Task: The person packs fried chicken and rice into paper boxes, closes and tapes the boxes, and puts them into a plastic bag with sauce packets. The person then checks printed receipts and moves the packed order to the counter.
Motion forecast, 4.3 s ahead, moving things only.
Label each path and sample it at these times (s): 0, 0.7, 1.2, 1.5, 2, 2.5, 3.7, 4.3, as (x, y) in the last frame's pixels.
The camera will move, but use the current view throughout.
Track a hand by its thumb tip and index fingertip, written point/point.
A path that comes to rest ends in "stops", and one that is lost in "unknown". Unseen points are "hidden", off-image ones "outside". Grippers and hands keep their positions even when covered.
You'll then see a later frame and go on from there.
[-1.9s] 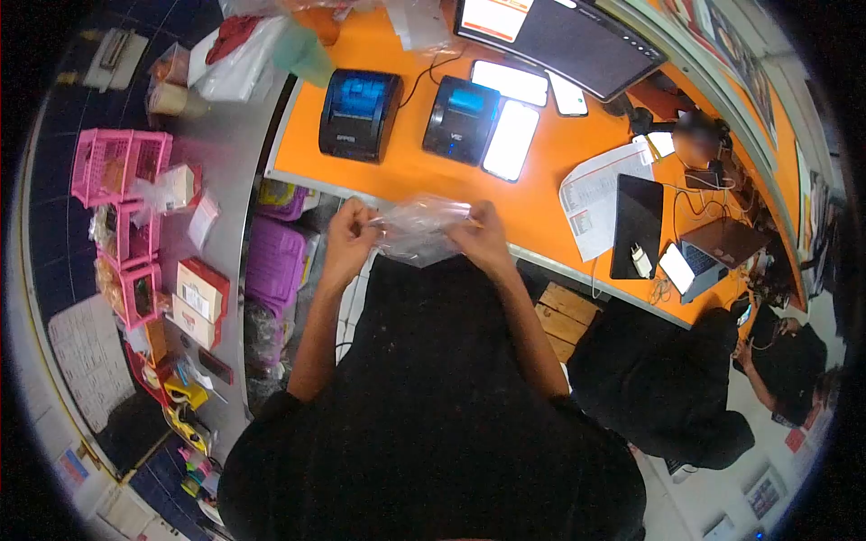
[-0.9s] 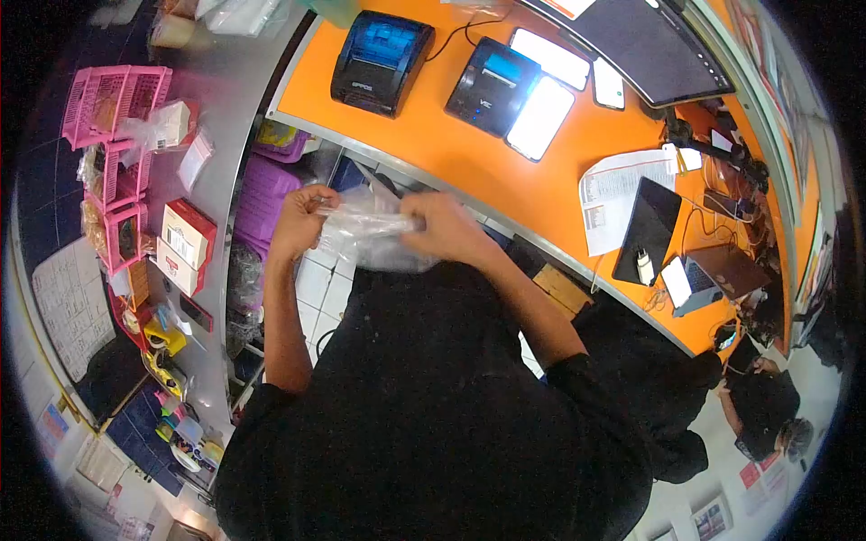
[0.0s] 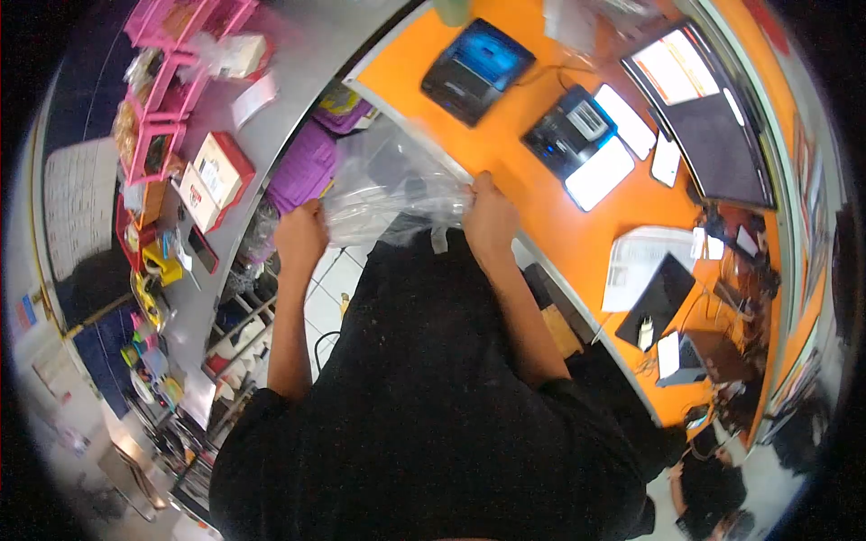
clear plastic carrier bag: (392, 189) (343, 215) (313, 207) (304, 188) (231, 184) (267, 170) (263, 170) (248, 130)
red and cream food box: (199, 202) (199, 202) (198, 201) (199, 205) (246, 254) (291, 190) (262, 147) (255, 119)
left hand: (318, 213)/(322, 206) (226, 208)/(227, 204) (206, 189)/(179, 186) (206, 199)/(177, 191) (234, 263)/(237, 198) (275, 174)/(262, 158) (249, 138)/(237, 167) (270, 142)/(257, 106)
right hand: (467, 190)/(477, 184) (383, 170)/(380, 175) (330, 184)/(337, 177) (325, 173)/(332, 166) (252, 191)/(254, 180) (307, 226)/(292, 203) (284, 291)/(279, 287) (229, 124)/(236, 109)

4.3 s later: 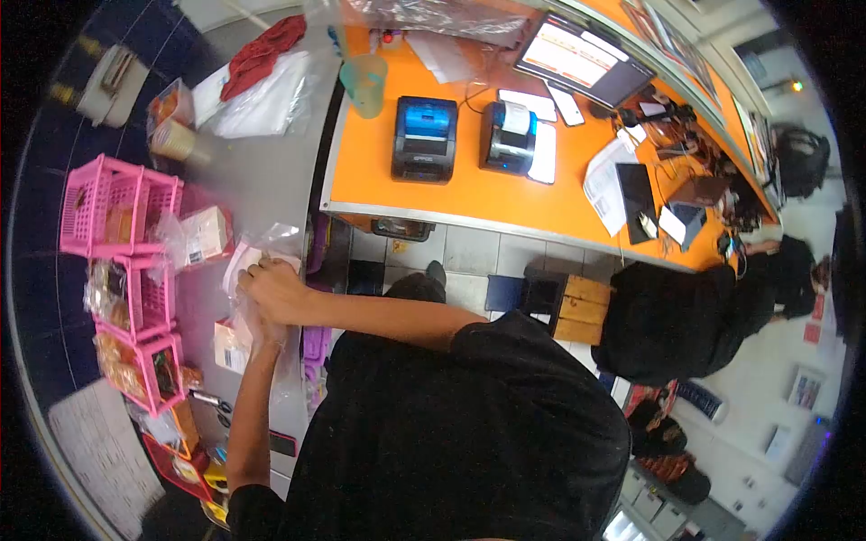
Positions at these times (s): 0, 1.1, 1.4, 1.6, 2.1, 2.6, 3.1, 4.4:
clear plastic carrier bag: (268, 291) (255, 292) (250, 287) (246, 280) (257, 276) (263, 275) (261, 274) (254, 252)
red and cream food box: (262, 281) (264, 286) (264, 286) (264, 286) (264, 286) (264, 286) (263, 271) (290, 246)
left hand: (290, 295)/(257, 270) (236, 272)/(228, 254) (222, 265)/(220, 253) (216, 264)/(208, 250) (220, 314)/(207, 306) (258, 350)/(257, 354) (204, 350)/(207, 343) (145, 348)/(141, 319)
right hand: (252, 291)/(251, 273) (215, 256)/(214, 248) (220, 245)/(223, 238) (223, 236)/(227, 229) (249, 226)/(249, 215) (261, 316)/(245, 313) (265, 286)/(244, 279) (258, 281)/(240, 274)

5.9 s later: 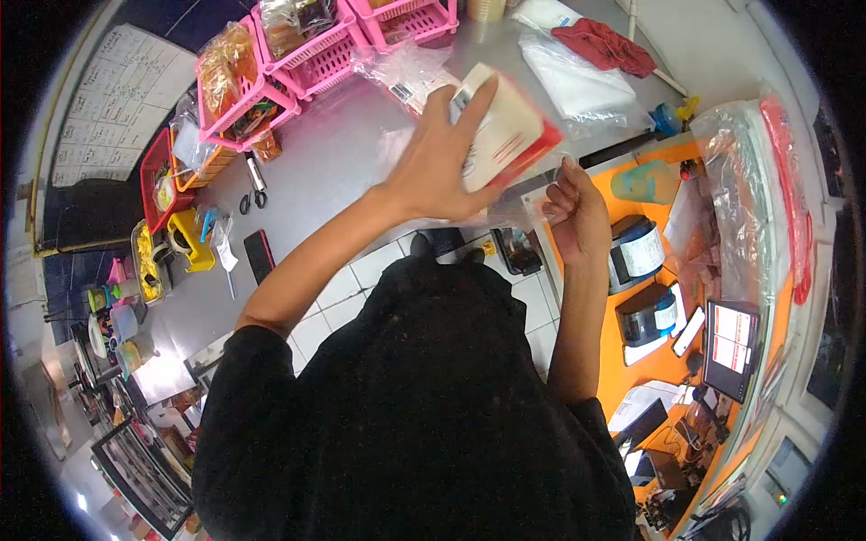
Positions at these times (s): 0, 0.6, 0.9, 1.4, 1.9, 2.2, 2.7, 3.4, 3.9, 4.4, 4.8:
clear plastic carrier bag: (501, 200) (469, 184) (449, 186) (372, 177) (308, 207) stops
red and cream food box with white label: (498, 133) (462, 188) (435, 200) stops
yellow packet of disposable gloves: (164, 189) (164, 189) (164, 189) (164, 189) (156, 193) (171, 188) (170, 187) (161, 188) (158, 190) (164, 194) (146, 204)
clear disposable plastic glove: hidden hidden hidden hidden hidden hidden hidden hidden (151, 203) (118, 233) (116, 237)
left hand: (494, 182)/(495, 87) (448, 217)/(489, 165) (344, 215)/(340, 191) (213, 230)/(211, 213) (151, 199)/(149, 199) (170, 192)/(168, 194) (168, 190)/(166, 191) (148, 199)/(151, 197) (146, 200)/(150, 199) (105, 239)/(107, 233) (101, 232)/(100, 233)
right hand: (568, 160)/(563, 164) (515, 159)/(504, 143) (511, 150)/(508, 123) (338, 132)/(339, 112) (174, 139)/(173, 126) (160, 171)/(161, 165) (165, 181)/(166, 177) (151, 193)/(148, 188) (154, 195)/(151, 185) (162, 186)/(157, 179) (115, 233)/(117, 224)

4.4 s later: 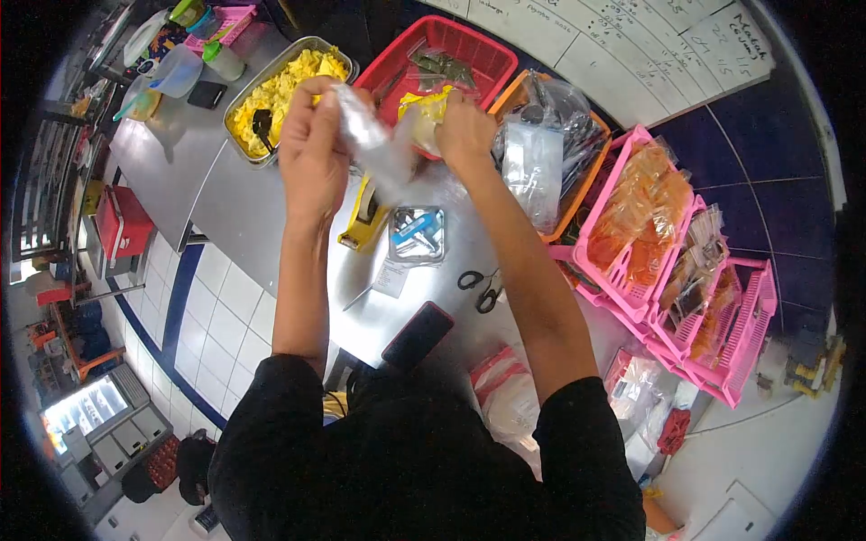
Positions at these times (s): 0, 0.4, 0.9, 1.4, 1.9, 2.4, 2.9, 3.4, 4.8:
clear plastic carrier bag: (509, 400) (509, 400) (509, 400) (509, 400) (509, 400) (509, 400) (509, 400) (509, 400) (538, 407)
yellow packet of disposable gloves: (426, 116) (417, 116) (417, 116) (417, 116) (417, 116) (417, 116) (429, 108) (451, 80) (440, 100)
clear disposable plastic glove: (371, 138) (401, 218) (448, 338) (463, 371) (449, 333) (455, 220) (379, 103) (424, 103) (547, 436)
left hand: (336, 95)/(349, 85) (383, 133)/(377, 127) (416, 302)/(408, 231) (455, 390)/(478, 350) (413, 330)/(434, 336) (338, 203)/(360, 193) (375, 123)/(381, 109) (455, 129)/(449, 117) (542, 439)/(535, 431)
right hand: (444, 116)/(452, 99) (414, 216)/(427, 192) (515, 346)/(524, 331) (516, 386)/(532, 353) (533, 323)/(522, 294) (632, 212)/(619, 193) (445, 114)/(455, 101) (448, 112)/(455, 104) (533, 445)/(533, 429)

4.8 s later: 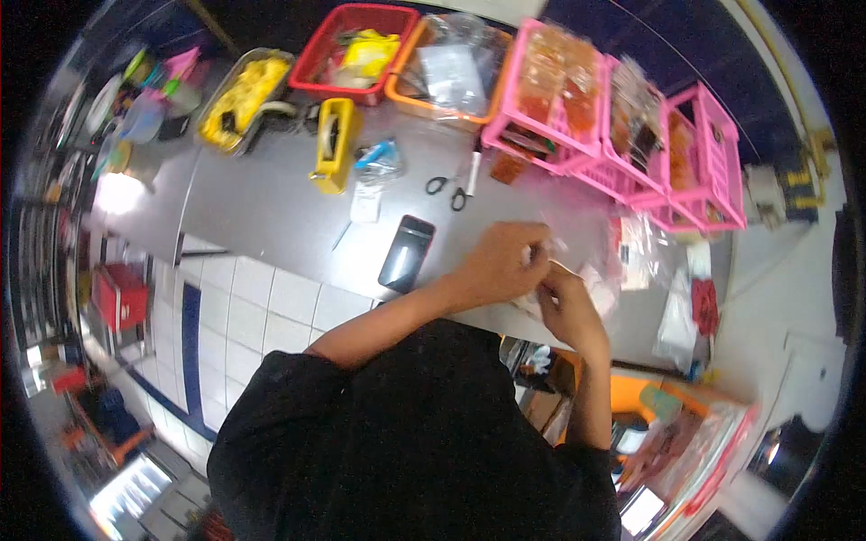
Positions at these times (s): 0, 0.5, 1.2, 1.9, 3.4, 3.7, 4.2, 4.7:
clear plastic carrier bag: (544, 277) (554, 284) (538, 318) (531, 294) (522, 298) (515, 294) (506, 292) (521, 302)
left hand: (545, 257)/(534, 251) (552, 271)/(543, 265) (550, 287)/(540, 277) (560, 314)/(549, 296) (535, 341)/(560, 252) (538, 332)/(558, 296) (562, 344)/(579, 319) (522, 300)/(535, 267)
right hand: (545, 283)/(536, 266) (482, 258)/(474, 249) (477, 273)/(472, 261) (485, 275)/(474, 273) (568, 309)/(563, 298) (558, 323)/(574, 303) (519, 300)/(539, 277) (571, 297)/(548, 298)

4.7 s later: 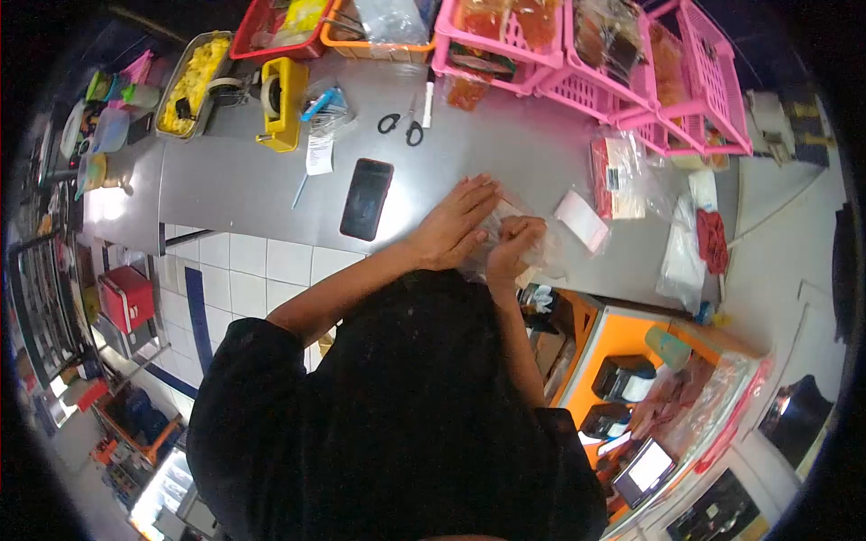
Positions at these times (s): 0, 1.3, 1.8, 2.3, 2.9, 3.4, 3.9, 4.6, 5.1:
clear plastic carrier bag: (498, 237) (551, 250) (516, 268) (483, 194) (481, 207) (488, 206) (488, 204) (493, 207) (497, 206)
red and cream food box: hidden (468, 245) (453, 292) (450, 191) hidden hidden hidden hidden hidden
red and cream food box with white label: (487, 235) (566, 243) (526, 266) (489, 208) stops
thin white cable tie: hidden hidden hidden hidden hidden (465, 159) (444, 142) (483, 125) (484, 124)
left hand: (484, 234)/(496, 194) (502, 264)/(478, 208) (512, 143)/(540, 194) (397, 158)/(388, 142) (353, 138)/(352, 134) (451, 162)/(451, 156) (435, 153)/(431, 150) (478, 143)/(486, 145) (489, 136)/(492, 140)
right hand: (541, 226)/(516, 230) (752, 184)/(719, 246) (591, 180)/(597, 244) (525, 157)/(519, 184) (503, 162)/(497, 178) (483, 163)/(483, 162) (495, 160)/(499, 160) (500, 160)/(502, 161) (507, 159)/(503, 159)

